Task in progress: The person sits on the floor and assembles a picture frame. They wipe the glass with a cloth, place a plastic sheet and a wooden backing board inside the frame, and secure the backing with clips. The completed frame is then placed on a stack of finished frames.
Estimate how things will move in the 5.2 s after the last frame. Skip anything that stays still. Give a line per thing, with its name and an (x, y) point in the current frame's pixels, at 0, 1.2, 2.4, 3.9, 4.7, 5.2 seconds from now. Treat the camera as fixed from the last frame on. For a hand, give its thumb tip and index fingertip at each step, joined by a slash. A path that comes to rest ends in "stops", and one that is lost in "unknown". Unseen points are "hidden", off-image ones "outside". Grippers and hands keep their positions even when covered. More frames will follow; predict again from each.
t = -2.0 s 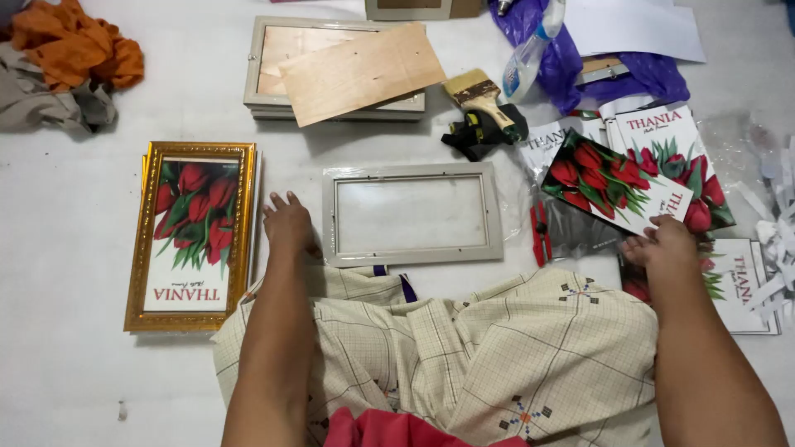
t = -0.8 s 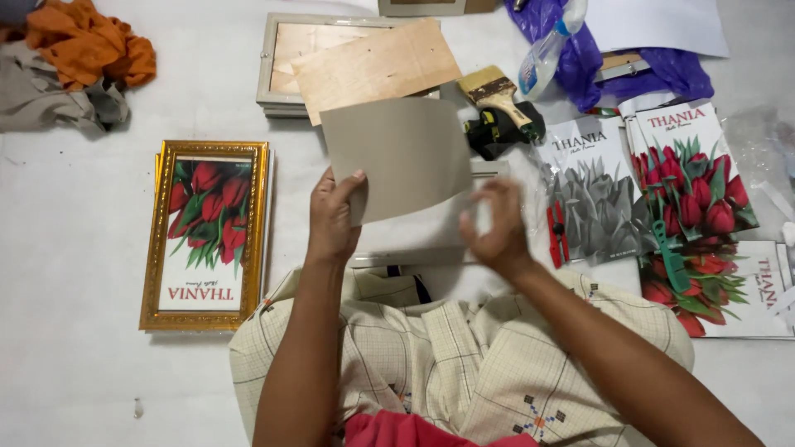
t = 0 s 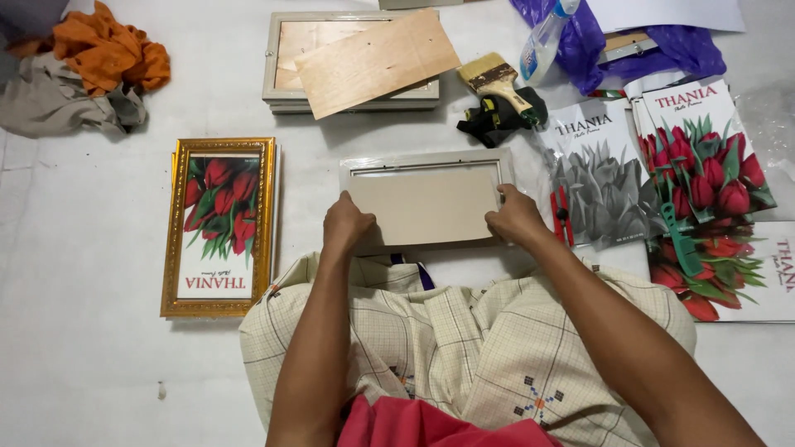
tulip print sheet with plain grey-beige back: (425, 207) (426, 195) (428, 203) (434, 203) (346, 121) (376, 37)
left hand: (368, 221)/(345, 197) (412, 245)/(412, 214) (370, 216)/(335, 212) (383, 209)/(363, 213) (314, 153)/(307, 154) (333, 94)/(278, 104)
right hand: (484, 219)/(496, 188) (483, 233)/(473, 227) (496, 233)/(512, 232) (493, 205)/(514, 192) (520, 161)/(522, 171) (497, 175)/(498, 173)

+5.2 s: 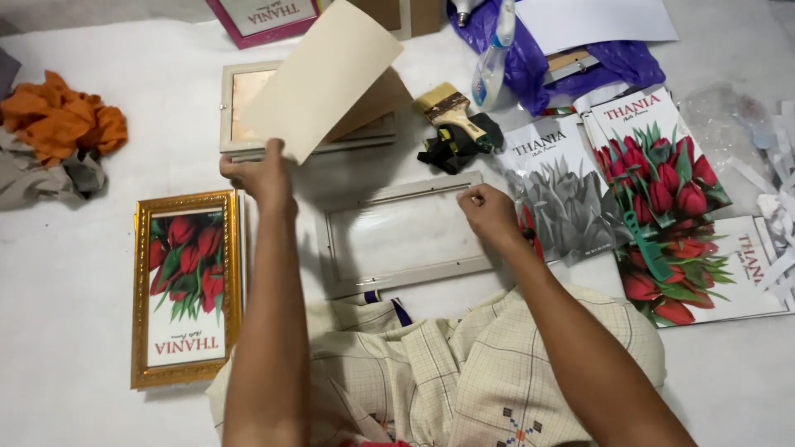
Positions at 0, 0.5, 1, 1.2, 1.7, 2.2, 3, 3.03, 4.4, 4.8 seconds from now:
tulip print sheet with plain grey-beige back: (323, 81) (341, 84) stops
yellow and black cleaning cloth: (457, 144) (457, 144) (460, 143) (459, 129) (456, 65) (460, 187) (426, 254) (425, 258) (414, 256) (432, 249)
wide wooden-handled paintbrush: (451, 113) (451, 113) (451, 113) (450, 107) (480, 129) (453, 120) stops
left hand: (287, 140)/(234, 154) (446, 166)/(442, 150) (469, 148)/(457, 141) (457, 115)/(449, 106) (450, 57)/(450, 37) (482, 196)/(471, 147) (388, 269)/(402, 262) (385, 266)/(399, 258) (333, 268)/(332, 266) (380, 263)/(375, 292)
right hand: (461, 201)/(464, 198) (466, 203)/(465, 197) (461, 200)/(458, 197) (461, 200)/(458, 195) (462, 193)/(469, 180) (465, 199)/(461, 193) (448, 239)/(441, 246) (446, 238)/(447, 241) (504, 219)/(497, 174) (490, 216)/(489, 218)

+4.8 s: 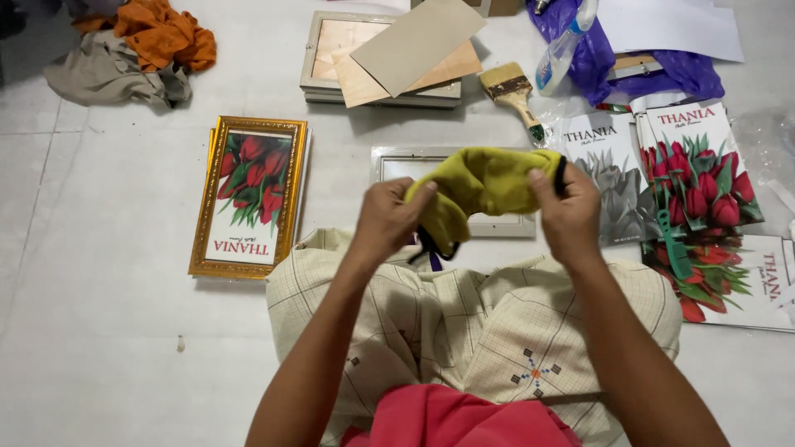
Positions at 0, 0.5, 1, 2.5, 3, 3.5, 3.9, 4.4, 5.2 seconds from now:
yellow and black cleaning cloth: (484, 186) (478, 197) (482, 219) (462, 189) (454, 193) (452, 206) (458, 209) (446, 203) (419, 232)
left hand: (439, 189)/(428, 216) (479, 206)/(485, 214) (463, 187)/(462, 181) (526, 271)/(535, 265) (519, 240)/(507, 205) (438, 212)/(425, 186) (393, 235)/(364, 196) (389, 229)/(367, 199) (392, 222)/(362, 192)
right hand: (539, 168)/(536, 173) (494, 216)/(494, 186) (510, 199)/(502, 168) (476, 216)/(475, 191) (476, 215)/(468, 191) (467, 212)/(449, 181) (465, 225)/(456, 198) (455, 216)/(438, 194) (437, 240)/(410, 227)

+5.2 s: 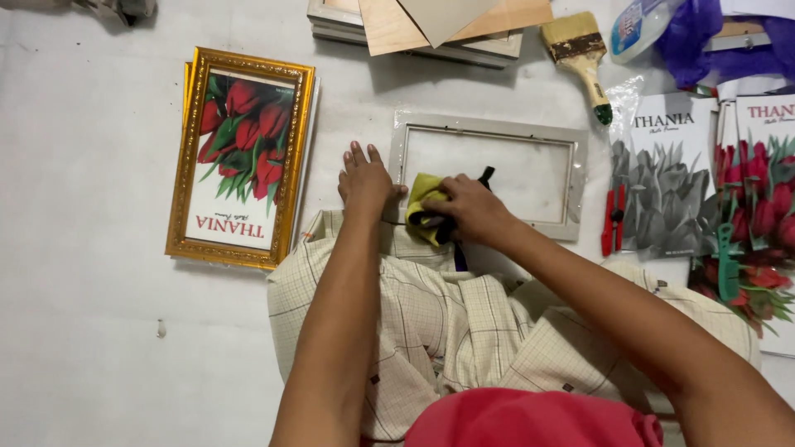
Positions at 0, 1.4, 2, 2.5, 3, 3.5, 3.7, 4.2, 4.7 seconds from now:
yellow and black cleaning cloth: (432, 209) (477, 177) (529, 181) (541, 176) (525, 179) (434, 167) (430, 191) (466, 200) (513, 192)
right hand: (452, 220)/(423, 201) (488, 188)/(478, 158) (531, 201)/(541, 168) (544, 191)/(560, 160) (520, 201)/(541, 168) (449, 182)/(431, 150) (445, 206)/(421, 182) (472, 226)/(445, 200) (517, 214)/(501, 189)

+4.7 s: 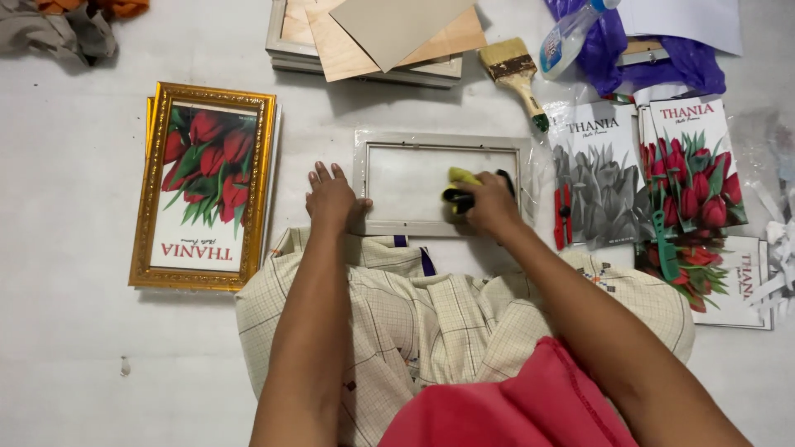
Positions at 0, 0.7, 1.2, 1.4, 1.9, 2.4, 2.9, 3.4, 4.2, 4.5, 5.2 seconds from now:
yellow and black cleaning cloth: (467, 192) (398, 189) (397, 184) (431, 196) (491, 196) (466, 199) (391, 166) (390, 170) (469, 193) (396, 193) (394, 179)
right hand: (472, 213)/(457, 190) (407, 202)/(410, 189) (408, 203)/(390, 182) (440, 213)/(421, 190) (494, 209)/(491, 178) (458, 212)/(477, 194) (397, 165)/(382, 156) (404, 175)/(400, 169) (474, 204)/(465, 185) (411, 202)/(388, 187) (402, 190)/(386, 177)

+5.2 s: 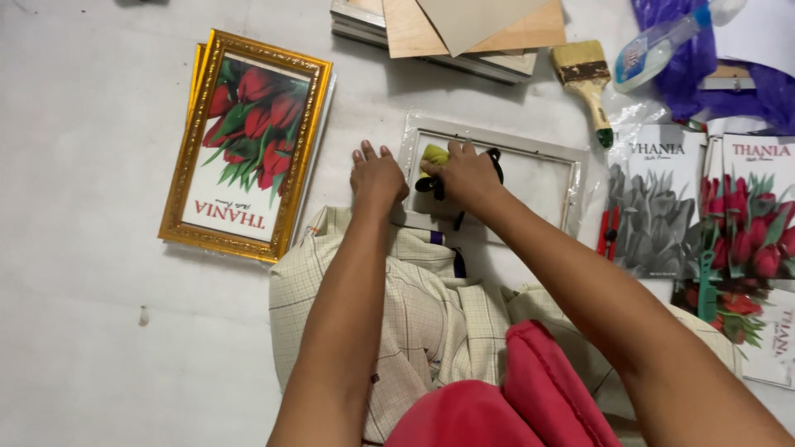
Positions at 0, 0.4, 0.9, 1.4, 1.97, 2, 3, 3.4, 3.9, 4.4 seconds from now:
yellow and black cleaning cloth: (437, 170) (442, 164) (545, 192) (461, 184) (440, 166) (443, 167) (547, 192) (496, 189) (430, 196) (515, 198)
right hand: (444, 183)/(429, 166) (448, 165)/(447, 151) (550, 197)/(554, 172) (466, 186)/(468, 166) (439, 188)/(433, 148) (438, 197)/(436, 151) (541, 203)/(558, 172) (490, 206)/(501, 173) (447, 208)/(439, 186) (523, 217)/(508, 191)

